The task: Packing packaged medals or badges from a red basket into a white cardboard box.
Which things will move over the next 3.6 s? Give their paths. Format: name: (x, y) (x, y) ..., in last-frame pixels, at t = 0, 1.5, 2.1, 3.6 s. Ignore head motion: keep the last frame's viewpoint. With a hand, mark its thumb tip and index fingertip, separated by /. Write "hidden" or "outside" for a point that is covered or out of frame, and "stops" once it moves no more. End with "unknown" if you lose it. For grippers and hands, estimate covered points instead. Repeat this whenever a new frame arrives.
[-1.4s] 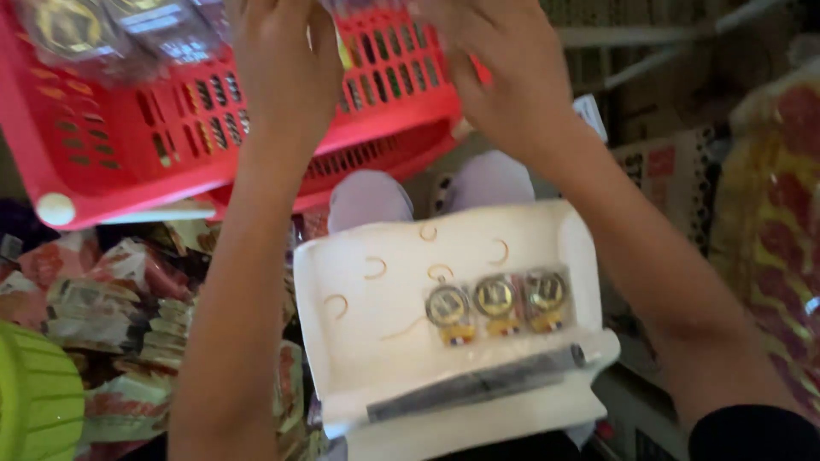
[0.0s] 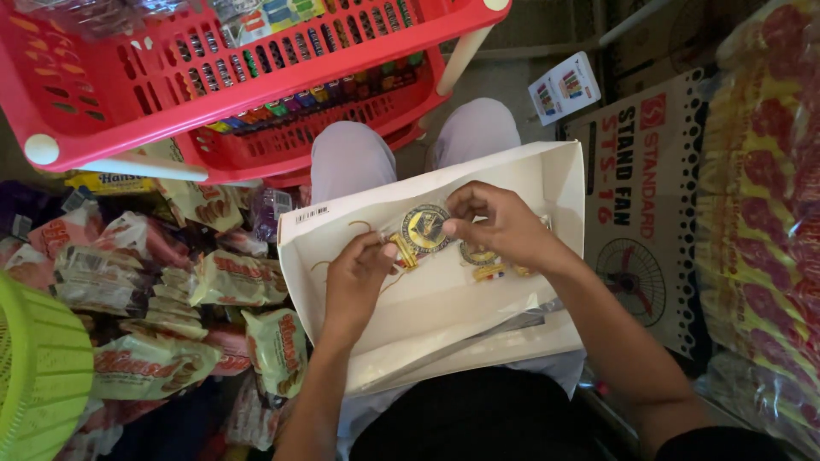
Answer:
gold medal in clear packet: (420, 233) (412, 241) (406, 161) hidden
left hand: (392, 249)/(391, 237) (397, 258)/(398, 248) (409, 202)/(386, 158) outside
right hand: (446, 229)/(448, 215) (452, 247)/(446, 239) (467, 196)/(461, 170) outside

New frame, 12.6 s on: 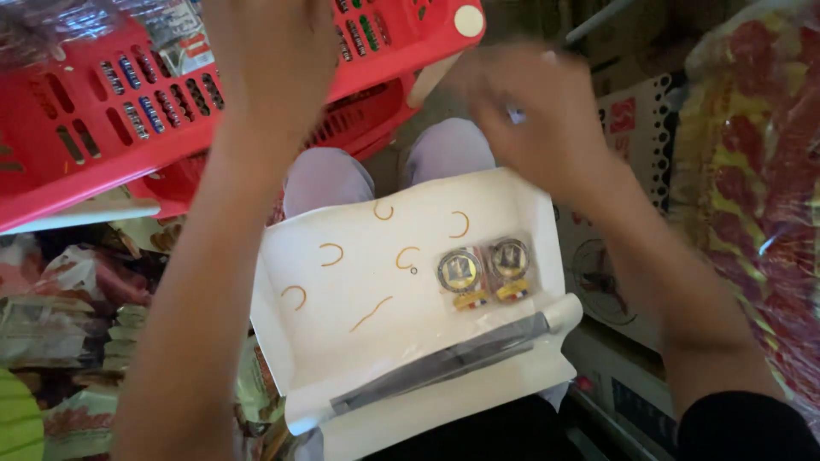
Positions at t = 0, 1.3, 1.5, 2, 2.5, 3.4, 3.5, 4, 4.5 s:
gold medal in clear packet: (509, 268) (488, 288) (470, 290) (460, 295) (393, 261) (387, 244) (384, 241) (210, 153) outside
right hand: (465, 90)/(470, 90) (493, 283)/(474, 261) (466, 290)/(450, 261) (463, 315)/(456, 281) (425, 261)/(417, 231) (423, 259)/(418, 224) (423, 256)/(415, 221) (302, 171)/(297, 147) outside

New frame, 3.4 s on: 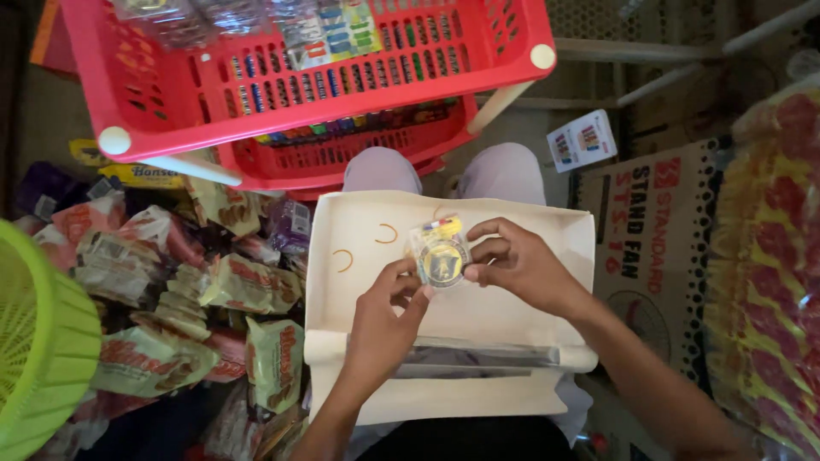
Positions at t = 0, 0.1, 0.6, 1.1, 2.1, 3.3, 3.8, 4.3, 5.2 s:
gold medal in clear packet: (441, 254) (440, 249) (337, 140) outside hidden hidden hidden hidden hidden
left hand: (429, 290)/(413, 262) (428, 288)/(415, 261) (328, 194)/(311, 155) (120, 43)/outside unknown
right hand: (469, 274)/(469, 244) (470, 271)/(467, 240) (393, 172)/(390, 153) (221, 8)/(223, 1) unknown

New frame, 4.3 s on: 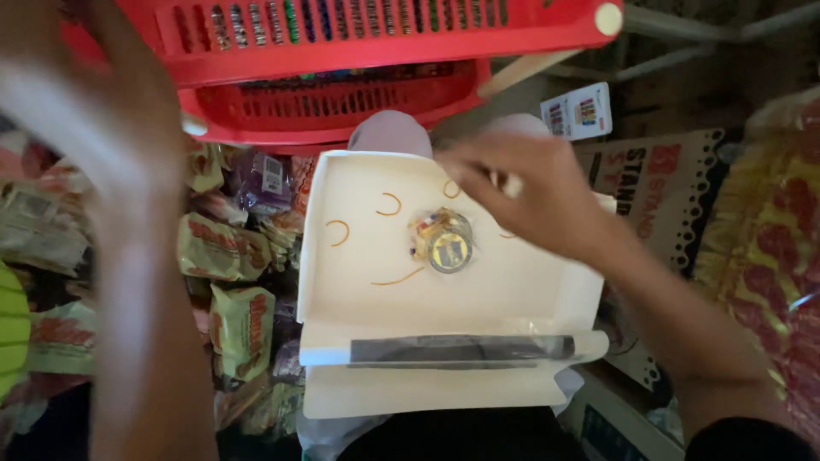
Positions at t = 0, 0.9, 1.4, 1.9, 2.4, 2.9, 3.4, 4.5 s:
gold medal in clear packet: (445, 243) (432, 242) (428, 247) (452, 251) (454, 260) (458, 260) (452, 261) (442, 245)
left hand: (101, 57)/(124, 27) (425, 272)/(415, 274) (424, 271)/(419, 262) (445, 269)/(447, 254) (450, 284)/(450, 271) (448, 277)/(449, 265) (455, 284)/(462, 261) (424, 256)/(414, 239)
right hand: (452, 174)/(446, 159) (478, 249)/(479, 234) (476, 255)/(472, 239) (500, 264)/(490, 248) (504, 269)/(490, 254) (507, 265)/(494, 252) (496, 280)/(494, 255) (487, 266)/(482, 237)

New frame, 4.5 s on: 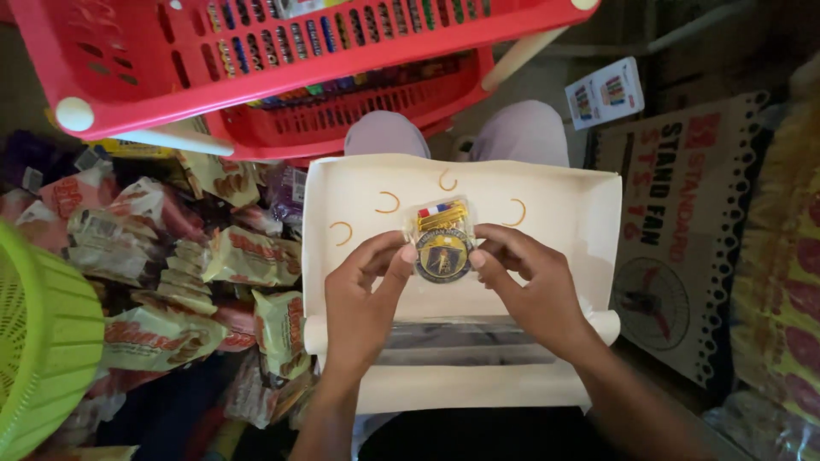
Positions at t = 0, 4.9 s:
left hand: (410, 252)/(405, 237) outside

